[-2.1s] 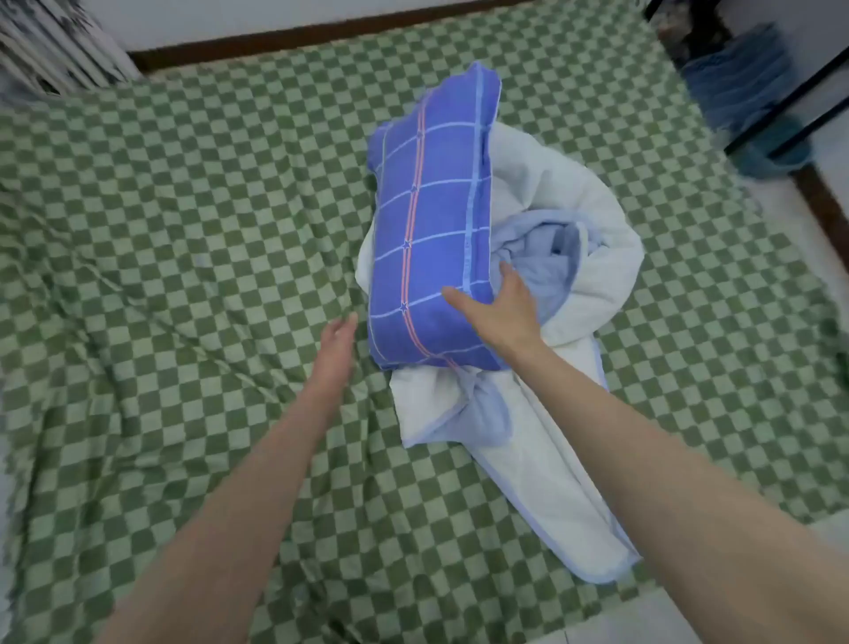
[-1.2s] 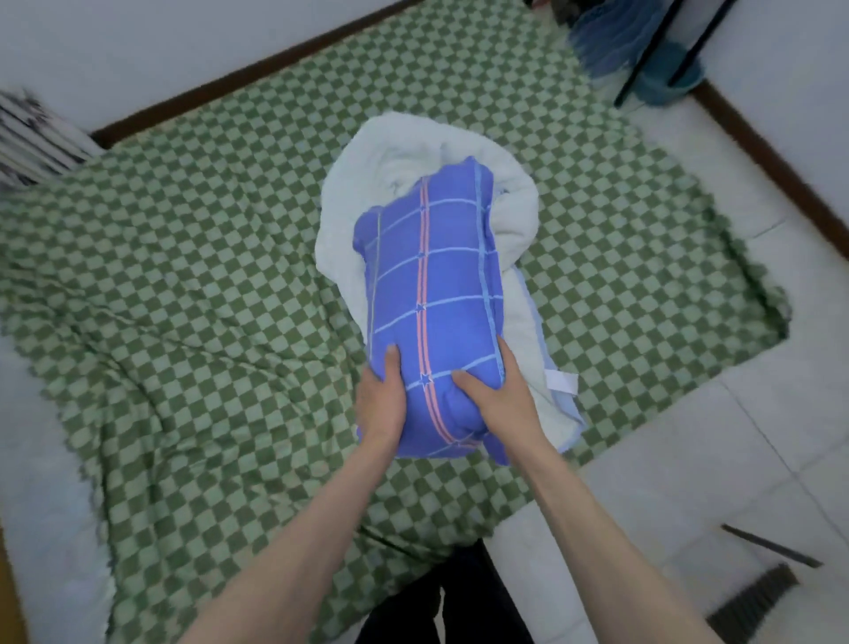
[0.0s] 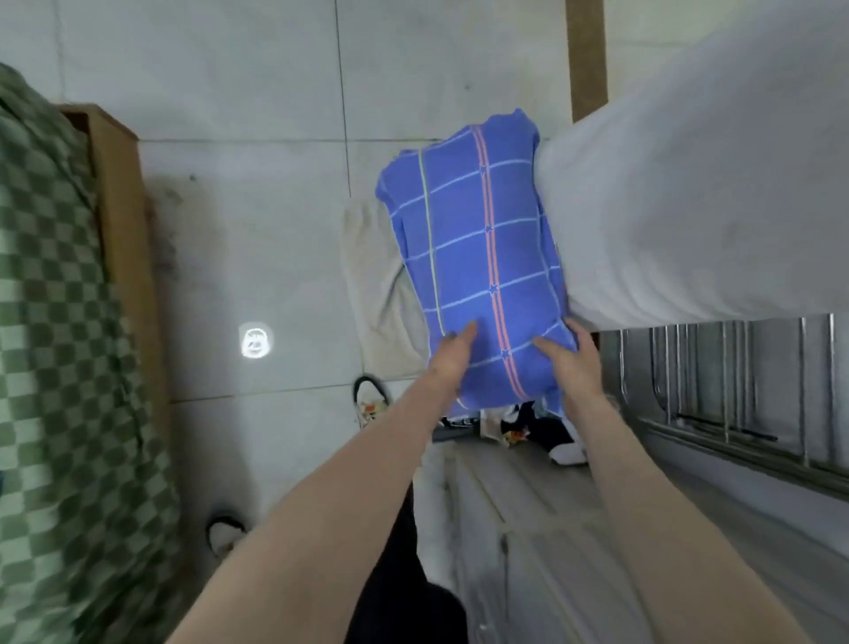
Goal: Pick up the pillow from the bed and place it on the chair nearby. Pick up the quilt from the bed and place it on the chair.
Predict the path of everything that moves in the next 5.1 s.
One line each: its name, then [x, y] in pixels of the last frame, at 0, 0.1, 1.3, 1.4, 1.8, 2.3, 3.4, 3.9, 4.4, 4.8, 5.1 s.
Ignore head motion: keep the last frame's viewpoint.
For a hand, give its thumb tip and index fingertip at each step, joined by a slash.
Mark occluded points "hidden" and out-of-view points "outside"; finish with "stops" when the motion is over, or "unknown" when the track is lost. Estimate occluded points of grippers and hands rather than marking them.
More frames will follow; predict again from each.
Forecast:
blue plaid pillow: [480, 259] [479, 255] hidden hidden hidden hidden [511, 272] stops
left hand: [474, 323]/[464, 332] [497, 315]/[493, 321] outside outside outside outside unknown
right hand: [533, 346]/[557, 324] [543, 355]/[567, 343] outside outside outside outside unknown

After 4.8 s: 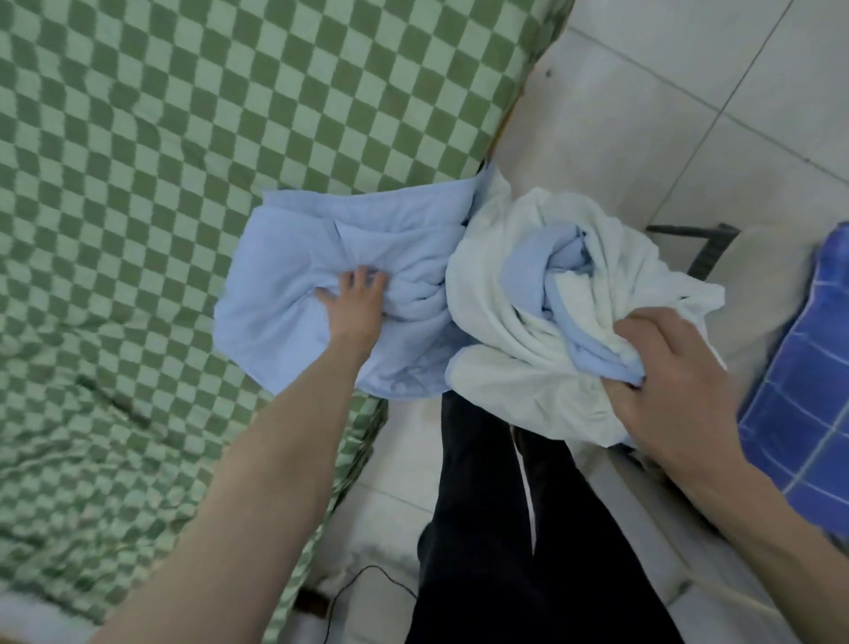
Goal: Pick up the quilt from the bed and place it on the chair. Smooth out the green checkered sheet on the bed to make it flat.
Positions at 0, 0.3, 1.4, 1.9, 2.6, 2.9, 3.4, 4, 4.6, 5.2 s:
white and light blue quilt: [464, 305] [520, 325] hidden outside outside outside outside [806, 454] stops
left hand: [371, 308]/[375, 277] [378, 314]/[378, 309] unknown
right hand: [626, 357]/[624, 329] [747, 428]/[747, 393] outside outside outside outside outside outside outside outside

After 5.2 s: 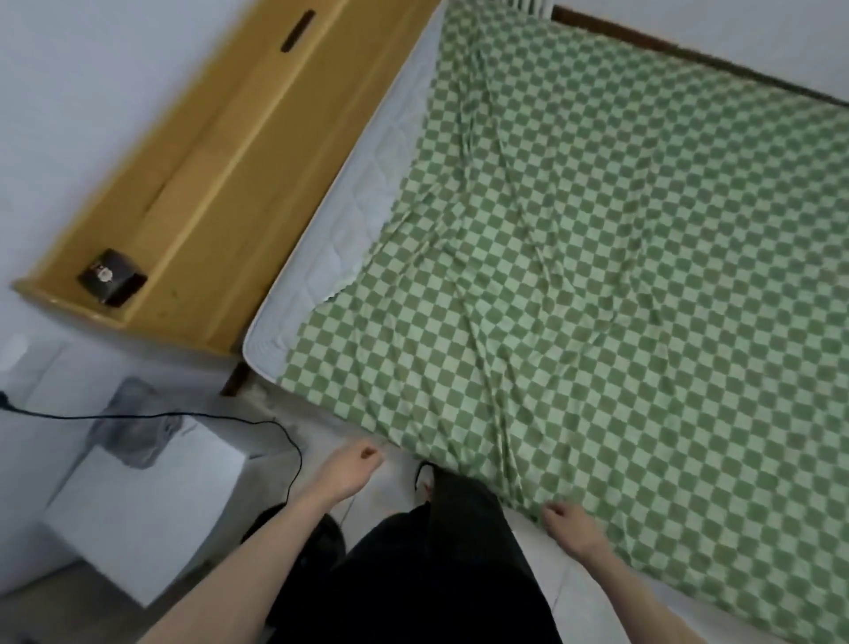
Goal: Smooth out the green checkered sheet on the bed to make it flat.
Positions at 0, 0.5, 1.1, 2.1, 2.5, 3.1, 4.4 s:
green checkered bed sheet: [610, 292] [610, 292] [505, 283] [532, 276] [532, 276] [532, 276] outside
left hand: [381, 450]/[374, 465] [302, 392]/[306, 402] [290, 376]/[284, 381] [247, 363]/[250, 371] [396, 375]/[391, 384] [563, 561]/[554, 570] outside
right hand: [547, 517]/[550, 536] [409, 302]/[414, 308] [348, 282]/[344, 274] [356, 362]/[361, 365] [525, 545]/[517, 546] outside outside

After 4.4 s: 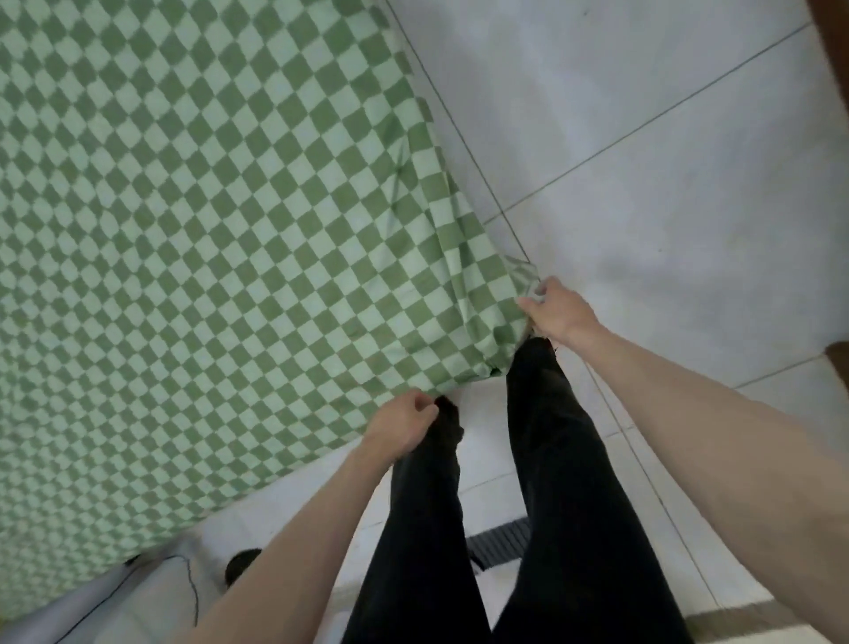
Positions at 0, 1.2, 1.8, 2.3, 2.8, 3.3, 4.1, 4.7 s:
green checkered bed sheet: [199, 239] [331, 289] [326, 297] [169, 258] stops
left hand: [434, 409]/[430, 409] [507, 351]/[491, 342] [488, 351]/[484, 325] [467, 427]/[471, 409] [477, 353]/[476, 361] [471, 88]/[481, 97] unknown
right hand: [518, 296]/[533, 297] [561, 282]/[569, 289] [528, 275]/[535, 273] [531, 346]/[540, 347] outside outside unknown

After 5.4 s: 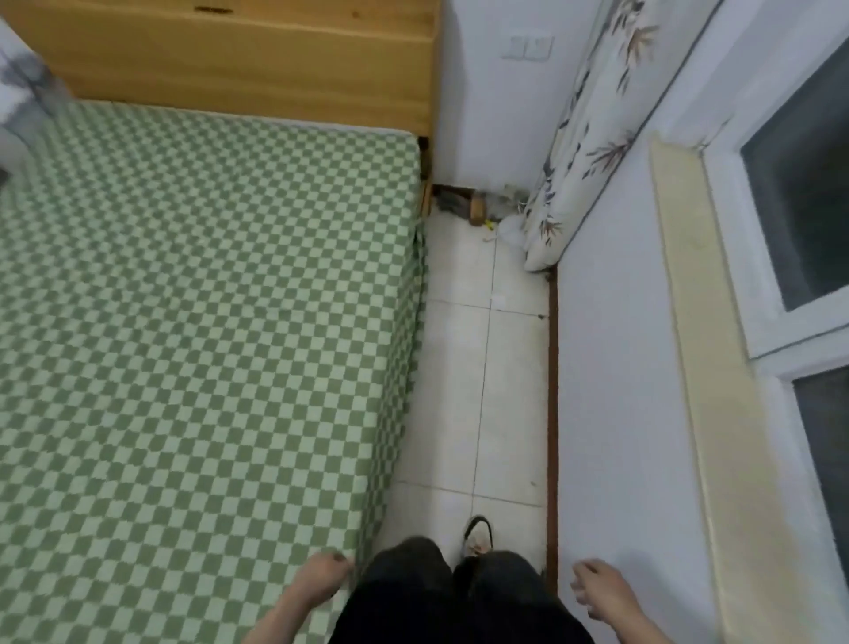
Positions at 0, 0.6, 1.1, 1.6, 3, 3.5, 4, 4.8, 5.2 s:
green checkered bed sheet: [186, 332] [186, 332] [186, 332] [302, 175] [302, 237] [318, 274] [329, 269] [308, 308] [297, 373]
left hand: [348, 562]/[347, 579] [342, 287]/[343, 288] [322, 196]/[310, 211] [318, 162]/[302, 161] [387, 178]/[373, 175] [417, 232]/[403, 241] [346, 296]/[336, 314] [335, 377]/[329, 400] [360, 444]/[364, 467]
right hand: [578, 571]/[573, 592] [454, 210]/[455, 221] [353, 176]/[357, 180] [383, 150]/[383, 139] [295, 206]/[280, 201] [325, 188]/[319, 178] [426, 221]/[413, 232] [394, 311]/[374, 325] [263, 334]/[245, 327]

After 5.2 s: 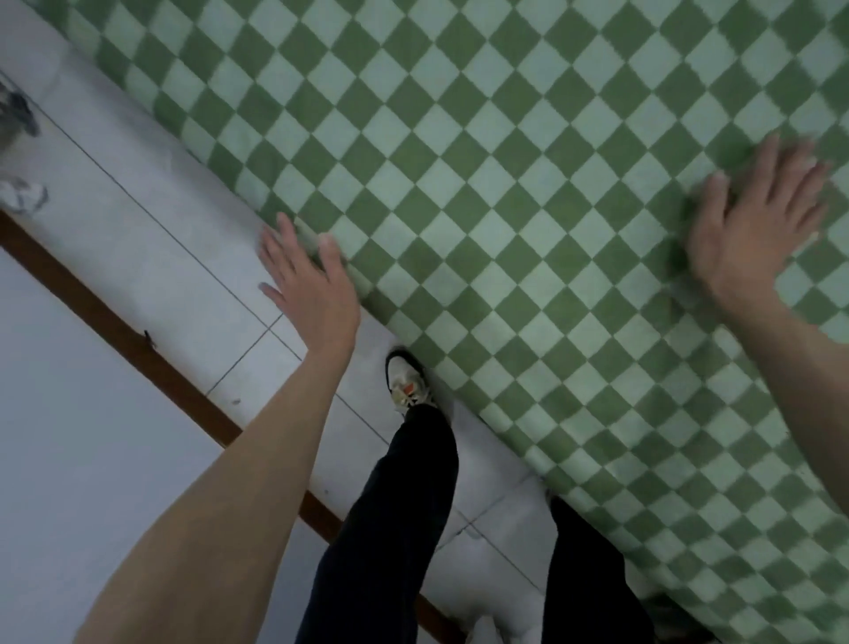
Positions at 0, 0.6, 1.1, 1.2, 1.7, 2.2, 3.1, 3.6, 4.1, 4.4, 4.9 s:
green checkered bed sheet: [557, 199] [415, 26] outside outside outside outside outside outside outside outside outside
left hand: [320, 239]/[283, 220] [183, 60]/[150, 32] outside outside outside outside outside outside outside outside outside
right hand: [722, 174]/[779, 140] [385, 169]/[394, 104] outside [142, 41]/outside outside outside outside outside outside outside outside

